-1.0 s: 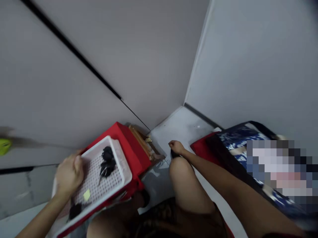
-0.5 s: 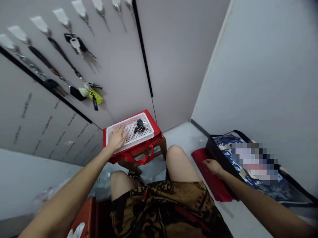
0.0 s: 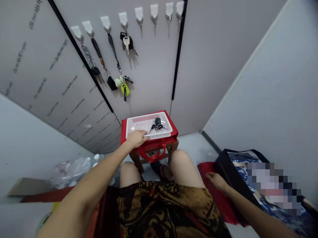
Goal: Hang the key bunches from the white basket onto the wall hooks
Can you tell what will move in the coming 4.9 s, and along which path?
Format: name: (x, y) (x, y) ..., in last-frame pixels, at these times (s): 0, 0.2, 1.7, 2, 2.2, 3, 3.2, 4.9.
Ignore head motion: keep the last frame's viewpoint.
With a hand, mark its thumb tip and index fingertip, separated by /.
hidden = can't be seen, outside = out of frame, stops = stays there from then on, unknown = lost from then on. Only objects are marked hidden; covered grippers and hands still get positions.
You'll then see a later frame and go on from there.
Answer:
metal key bunch with brass oval charm: hidden hidden hidden hidden hidden (167, 110) (154, 110) (144, 49)

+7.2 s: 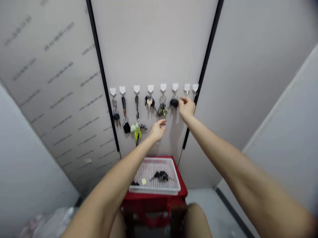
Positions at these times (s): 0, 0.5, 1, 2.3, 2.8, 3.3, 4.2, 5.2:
bunch of black-headed keys: hidden hidden (154, 167) (186, 96) (184, 101) stops
bunch of black-headed keys with ring: hidden hidden (163, 177) (163, 177) (163, 177) (162, 174) (164, 169) (176, 135)
left hand: (165, 128)/(166, 122) (156, 178)/(158, 174) (152, 165)/(152, 168) (183, 113)/(183, 107) (168, 150)/(169, 145) (159, 178)/(161, 175) (158, 188)/(158, 184) (173, 133)/(175, 132)
right hand: (180, 102)/(179, 101) (161, 173)/(161, 175) (160, 172)/(157, 171) (190, 90)/(188, 93) (186, 116)/(185, 112) (168, 175)/(164, 173) (166, 170)/(162, 169) (179, 138)/(177, 138)

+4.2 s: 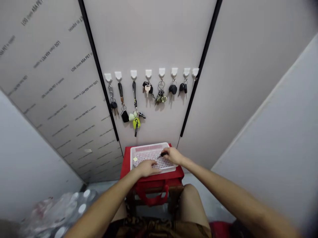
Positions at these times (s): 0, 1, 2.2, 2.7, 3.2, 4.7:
black fob with black and brown strap: (123, 106) (123, 106) (123, 106) (123, 106) (123, 106) (147, 153)
bunch of black-headed keys with ring: (163, 154) (175, 121) (193, 90) stops
left hand: (158, 171)/(157, 168) (172, 119)/(174, 118) (164, 113)/(165, 111) (138, 95)/(120, 76) (135, 96)/(118, 77) (146, 136)/(145, 132)
right hand: (165, 155)/(161, 154) (178, 123)/(176, 123) (199, 82)/(198, 80) (153, 98)/(162, 75) (143, 97)/(151, 75) (158, 110)/(157, 108)

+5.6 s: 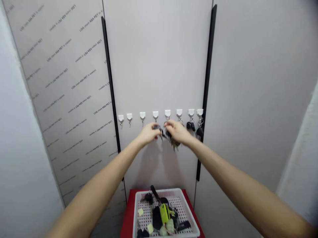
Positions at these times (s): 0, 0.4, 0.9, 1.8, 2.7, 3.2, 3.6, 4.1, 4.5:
black fob with black and brown strap: (157, 209) (157, 209) (157, 209) (157, 209) (157, 209) (157, 209) (157, 209) (157, 209) (155, 202)
black keys with pale silver key: (159, 131) (154, 168) (148, 216) (148, 216) (148, 216) (148, 216) (148, 216) (148, 216) hidden
metal key bunch with brass oval charm: (172, 138) (175, 209) stops
bunch of round black-headed keys: (179, 128) (179, 128) (184, 122) (157, 196) hidden hidden hidden hidden hidden
bunch of black-headed keys: (190, 126) (190, 126) (191, 122) (208, 120) (180, 184) hidden hidden hidden hidden
bunch of black-headed keys with ring: (200, 132) (200, 132) (201, 133) (204, 136) (167, 174) hidden hidden hidden hidden
left hand: (160, 134)/(161, 128) (164, 194)/(163, 178) (186, 126)/(184, 127) (153, 202)/(156, 202) (141, 214)/(148, 208) (144, 167)/(145, 181) (145, 145)/(150, 163) (148, 173)/(149, 190) (151, 208)/(152, 208)
right hand: (167, 128)/(164, 129) (170, 174)/(168, 175) (197, 121)/(195, 119) (206, 113)/(206, 116) (172, 169)/(172, 170) (167, 164)/(172, 181) (165, 145)/(165, 164) (150, 175)/(153, 192) (159, 206)/(159, 207)

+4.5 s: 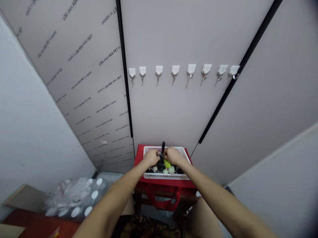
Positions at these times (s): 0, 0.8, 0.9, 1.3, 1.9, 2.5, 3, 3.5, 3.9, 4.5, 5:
black fob with black and brown strap: (162, 153) (160, 141) (159, 136) (146, 107) (128, 104) (131, 102) stops
key bunch with neon yellow tag and bow: (168, 165) (168, 165) (168, 165) (168, 165) (168, 165) (167, 163) (166, 146) (163, 136) (158, 138) (161, 136) (169, 133)
metal key bunch with brass oval charm: (179, 159) (179, 159) (179, 159) (179, 159) (179, 159) (179, 159) (179, 159) (169, 153) (175, 158) (178, 158) (178, 158)
left hand: (159, 157)/(160, 157) (161, 151)/(161, 144) (161, 143)/(163, 141) (148, 104)/(152, 107) (133, 102)/(137, 103) (154, 151)/(155, 145) (166, 160)/(167, 151) (162, 139)/(163, 138) (155, 139)/(157, 138) (151, 129)/(156, 133) (154, 147)/(153, 144)
right hand: (166, 156)/(165, 157) (161, 137)/(161, 138) (161, 130)/(162, 131) (142, 88)/(143, 90) (130, 88)/(132, 90) (166, 160)/(168, 160) (169, 139)/(167, 135) (168, 137)/(160, 145) (168, 147)/(167, 141) (166, 126)/(166, 129) (180, 125)/(179, 128)

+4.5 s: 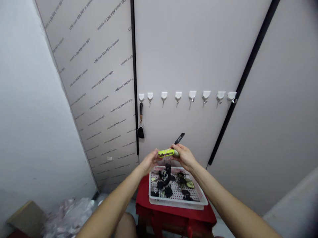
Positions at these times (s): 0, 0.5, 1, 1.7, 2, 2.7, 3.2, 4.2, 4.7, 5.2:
key bunch with neon yellow tag and bow: (167, 155) (176, 152) (164, 169) (148, 130) (153, 130) (151, 133) (152, 134) (152, 138) (147, 134) (147, 134)
left hand: (157, 148)/(163, 151) (161, 166)/(160, 163) (168, 146)/(167, 144) (150, 98)/(146, 99) (149, 100)/(149, 100) (151, 102)/(149, 101) (151, 104)/(148, 104) (151, 106)/(149, 108) (157, 160)/(159, 157) (164, 186)/(166, 177)
right hand: (172, 145)/(172, 148) (185, 145)/(185, 147) (164, 149)/(162, 150) (149, 104)/(150, 107) (150, 106)/(151, 108) (147, 106)/(147, 108) (147, 109)/(148, 111) (148, 111)/(149, 114) (172, 180)/(168, 177) (184, 185)/(176, 176)

